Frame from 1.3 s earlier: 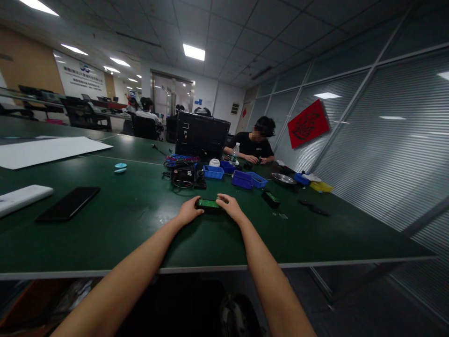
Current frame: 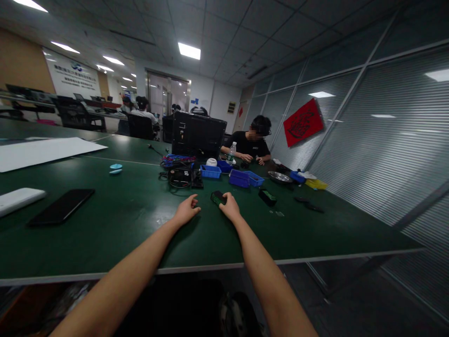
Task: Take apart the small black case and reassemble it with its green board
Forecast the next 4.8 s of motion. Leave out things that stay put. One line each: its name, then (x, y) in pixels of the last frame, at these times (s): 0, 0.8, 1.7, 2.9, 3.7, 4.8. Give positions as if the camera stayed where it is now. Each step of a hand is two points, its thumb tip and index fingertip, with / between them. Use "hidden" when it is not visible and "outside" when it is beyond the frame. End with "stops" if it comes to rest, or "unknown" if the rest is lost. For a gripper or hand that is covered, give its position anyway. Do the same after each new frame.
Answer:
small black case: (219, 198) (206, 201) (190, 199) (106, 187) (194, 200) (237, 196)
left hand: (199, 209)/(197, 196) (192, 206)/(194, 193) (193, 206)/(188, 192) (115, 189)/(106, 189) (198, 210)/(194, 196) (190, 207)/(192, 201)
right hand: (221, 205)/(223, 196) (209, 198)/(209, 192) (216, 197)/(214, 197) (215, 199)/(213, 198) (216, 198)/(214, 198) (234, 201)/(242, 196)

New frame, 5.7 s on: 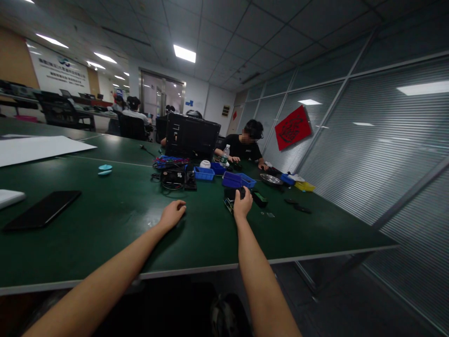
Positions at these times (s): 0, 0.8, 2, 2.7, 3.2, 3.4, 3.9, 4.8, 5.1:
small black case: (234, 194) (203, 196) (205, 202) (205, 202) (198, 209) stops
green circuit board: (230, 205) (230, 205) (223, 203) (232, 204) (224, 203) (225, 202) (221, 201) (200, 203) (198, 205)
left hand: (185, 207)/(185, 204) (185, 206)/(186, 205) (185, 207)/(186, 205) (185, 207)/(186, 205) (196, 213)/(191, 197) stops
right hand: (239, 191)/(244, 187) (205, 206)/(202, 206) (219, 202)/(226, 201) (209, 199)/(213, 196) (229, 193)/(230, 194) (225, 206)/(229, 199) (222, 205)/(224, 199) (204, 209)/(204, 200) (205, 209)/(204, 200)

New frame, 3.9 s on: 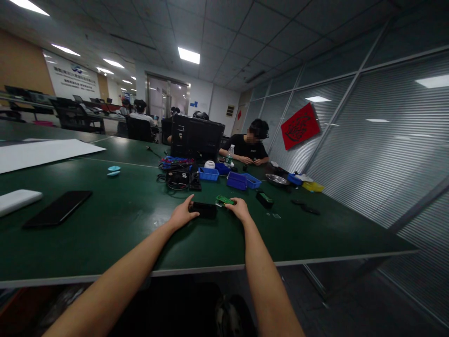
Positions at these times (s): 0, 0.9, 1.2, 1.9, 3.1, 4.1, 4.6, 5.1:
small black case: (203, 210) (204, 209) (203, 210) (225, 201) (206, 201) (190, 201) (147, 194) (108, 191)
green circuit board: (225, 201) (204, 204) (203, 206) (226, 197) hidden hidden hidden hidden
left hand: (197, 214)/(193, 195) (198, 214)/(194, 194) (198, 214)/(194, 195) (194, 209)/(192, 196) (193, 209)/(193, 198) (191, 206)/(187, 193) (151, 198)/(141, 187) (117, 192)/(100, 187)
right hand: (227, 205)/(229, 200) (209, 209)/(209, 201) (209, 209)/(209, 200) (228, 199)/(231, 199) (197, 213)/(201, 205) (212, 199)/(210, 199) stops

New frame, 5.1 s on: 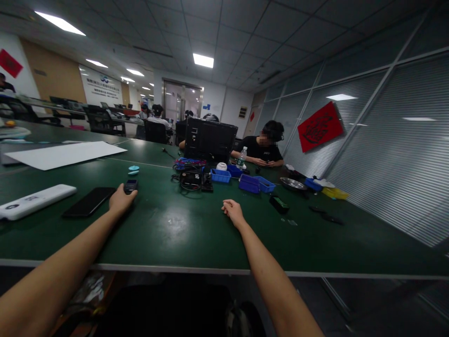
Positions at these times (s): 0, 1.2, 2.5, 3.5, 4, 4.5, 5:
small black case: (130, 188) (240, 200) (240, 199) (222, 204) (223, 205) (222, 205) (217, 210)
green circuit board: hidden hidden hidden (251, 202) (249, 202) (238, 201) (237, 201)
right hand: (224, 204)/(223, 202) (238, 204)/(245, 202) (237, 201)/(244, 200) (222, 207)/(227, 201) (253, 203)/(255, 205) (236, 200)/(237, 202) (237, 199)/(236, 199)

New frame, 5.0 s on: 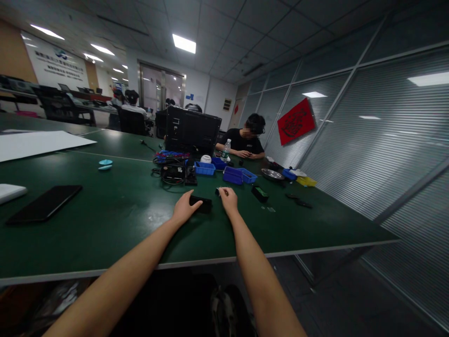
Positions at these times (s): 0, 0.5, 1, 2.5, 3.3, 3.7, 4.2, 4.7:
small black case: (201, 203) (201, 204) (201, 204) (203, 203) (227, 195) (219, 195) (218, 195) (207, 198)
green circuit board: (221, 193) (218, 195) (220, 194) (204, 197) (229, 191) hidden hidden hidden
right hand: (220, 191)/(219, 191) (225, 193)/(227, 191) (221, 197)/(224, 194) (211, 201)/(210, 193) (228, 194)/(234, 194) (220, 199)/(225, 193) (218, 200)/(221, 194) (214, 191)/(211, 190)

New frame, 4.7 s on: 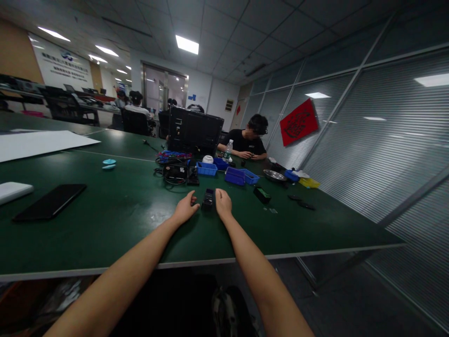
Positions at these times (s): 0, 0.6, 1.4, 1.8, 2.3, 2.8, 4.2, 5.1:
small black case: (209, 198) (196, 196) (164, 192) (112, 181) (122, 182) (193, 193) (236, 186) (216, 192)
left hand: (199, 205)/(195, 191) (198, 204)/(193, 190) (164, 199)/(166, 188) (126, 184)/(102, 178) (130, 185)/(115, 180) (195, 198)/(188, 189) (186, 196)/(183, 188) (187, 196)/(184, 188)
right hand: (217, 192)/(213, 190) (208, 197)/(206, 199) (227, 193)/(224, 194) (225, 193)/(223, 194) (224, 193)/(222, 195) (224, 192)/(221, 195) (234, 191)/(241, 190) (217, 195)/(222, 194)

